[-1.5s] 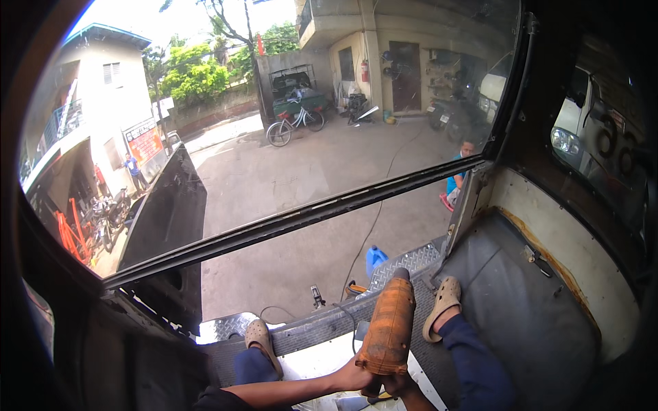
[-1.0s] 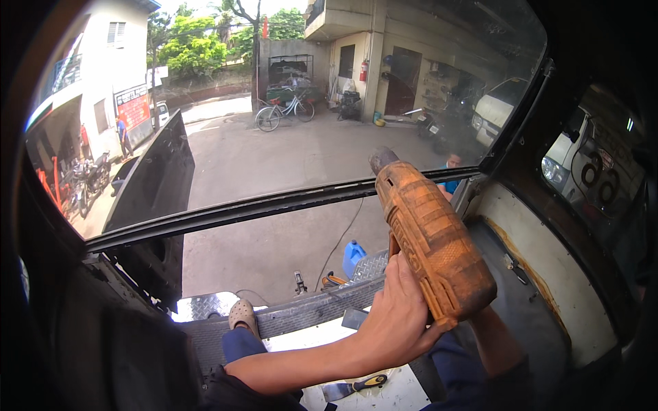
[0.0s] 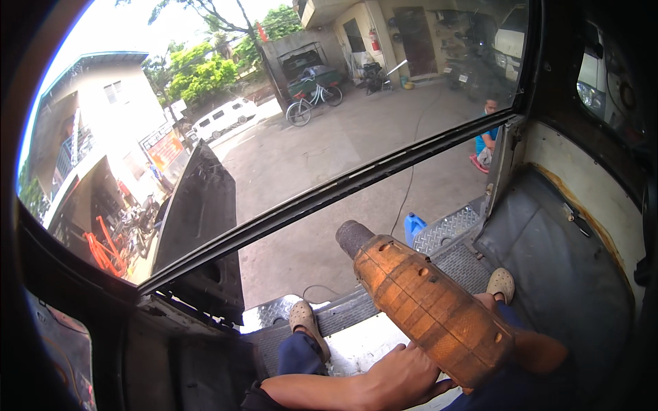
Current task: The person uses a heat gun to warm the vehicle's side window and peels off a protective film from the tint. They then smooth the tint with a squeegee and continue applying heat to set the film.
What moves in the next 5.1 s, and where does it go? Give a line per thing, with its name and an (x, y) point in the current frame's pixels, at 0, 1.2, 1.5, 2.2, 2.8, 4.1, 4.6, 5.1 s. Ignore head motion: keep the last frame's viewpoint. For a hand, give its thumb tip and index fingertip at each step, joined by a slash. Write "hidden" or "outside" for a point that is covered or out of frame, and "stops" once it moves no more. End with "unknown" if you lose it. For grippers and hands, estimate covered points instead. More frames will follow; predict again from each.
orange corded heat gun: (427, 303) (457, 279) (483, 253) (592, 110) (602, 109) hidden (578, 124) (570, 116)
left hand: (444, 381)/(453, 359) (453, 368)/(439, 333) (440, 384)/(437, 335) outside outside outside outside outside
right hand: (440, 338)/(436, 312) (462, 321)/(460, 288) (482, 302)/(480, 266) (577, 122)/(583, 116) (602, 122)/(593, 113) unknown

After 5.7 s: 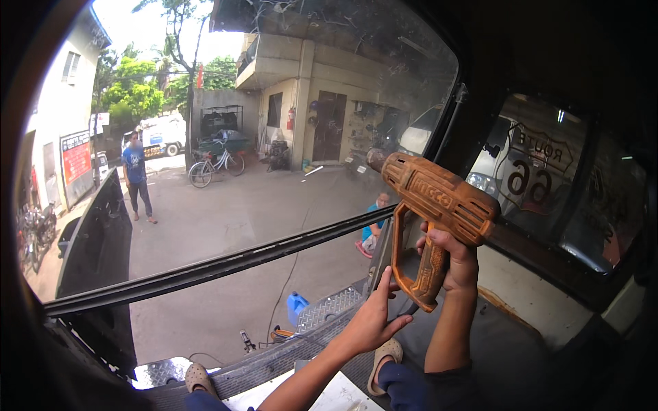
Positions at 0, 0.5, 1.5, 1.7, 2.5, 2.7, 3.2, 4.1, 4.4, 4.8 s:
orange corded heat gun: (432, 206) (497, 199) (481, 195) (478, 200) (472, 199) (467, 204) (446, 206) (458, 219) (442, 221) (436, 222)
left hand: (413, 318)/(395, 269) (397, 312)/(401, 276) (390, 308)/(389, 300) (388, 309)/(389, 300) (389, 313)/(390, 304) (395, 320)/(397, 311) (400, 329)/(403, 322) (393, 334)/(400, 321) (391, 340)/(398, 332) (397, 342)/(403, 336)
right hand: (431, 231)/(434, 213) (488, 217)/(489, 205) (470, 234)/(474, 210) (464, 234)/(468, 211) (459, 237)/(463, 212) (455, 241)/(459, 216) (450, 252)/(448, 221) (456, 234)/(454, 229) (440, 243)/(439, 231) (440, 251)/(437, 234)

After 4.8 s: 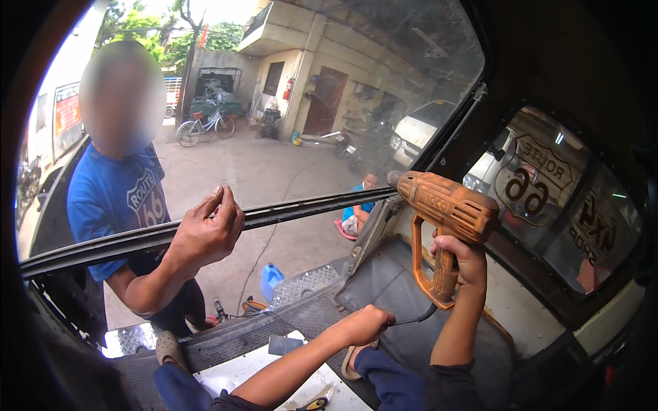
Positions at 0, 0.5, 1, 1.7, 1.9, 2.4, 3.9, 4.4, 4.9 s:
orange corded heat gun: (444, 211) (459, 201) (455, 207) (450, 205) (453, 212) (445, 217) (503, 209) (488, 199) (485, 201)
left hand: (383, 327)/(390, 322) (382, 324)/(390, 318) (382, 329)/(392, 320) (382, 331)/(392, 322) (381, 331)/(392, 323) (380, 336)/(394, 326) (371, 304)/(374, 294) (394, 310)/(401, 296) (393, 312)/(399, 300)
right hand: (445, 240)/(442, 223) (461, 237)/(458, 216) (458, 239)/(455, 219) (456, 234)/(450, 222) (448, 237)/(448, 224) (438, 239)/(439, 224) (495, 215)/(493, 204) (491, 215)/(476, 200) (487, 220)/(472, 197)

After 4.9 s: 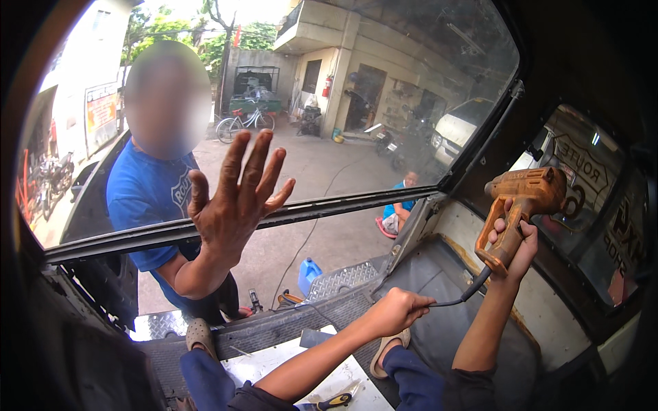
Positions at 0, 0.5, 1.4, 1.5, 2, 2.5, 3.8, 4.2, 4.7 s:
orange corded heat gun: (522, 202) (545, 204) (318, 359) (305, 368) (292, 385) stops
piece of clear film: hidden hidden hidden hidden hidden hidden (376, 128) (376, 138) (377, 147)
left hand: (427, 311)/(434, 300) (429, 311)/(436, 300) (242, 358)/(237, 353) (242, 353)/(236, 349) (234, 349)/(231, 345) (230, 345)/(226, 342) (230, 350)/(229, 345) stops
right hand: (524, 221)/(510, 198) (553, 238)/(538, 201) (341, 374)/(332, 354) (326, 382)/(315, 367) (316, 395)/(301, 384) (316, 395)/(302, 385) (374, 124)/(378, 138) (381, 137)/(381, 144) (384, 150)/(383, 158)

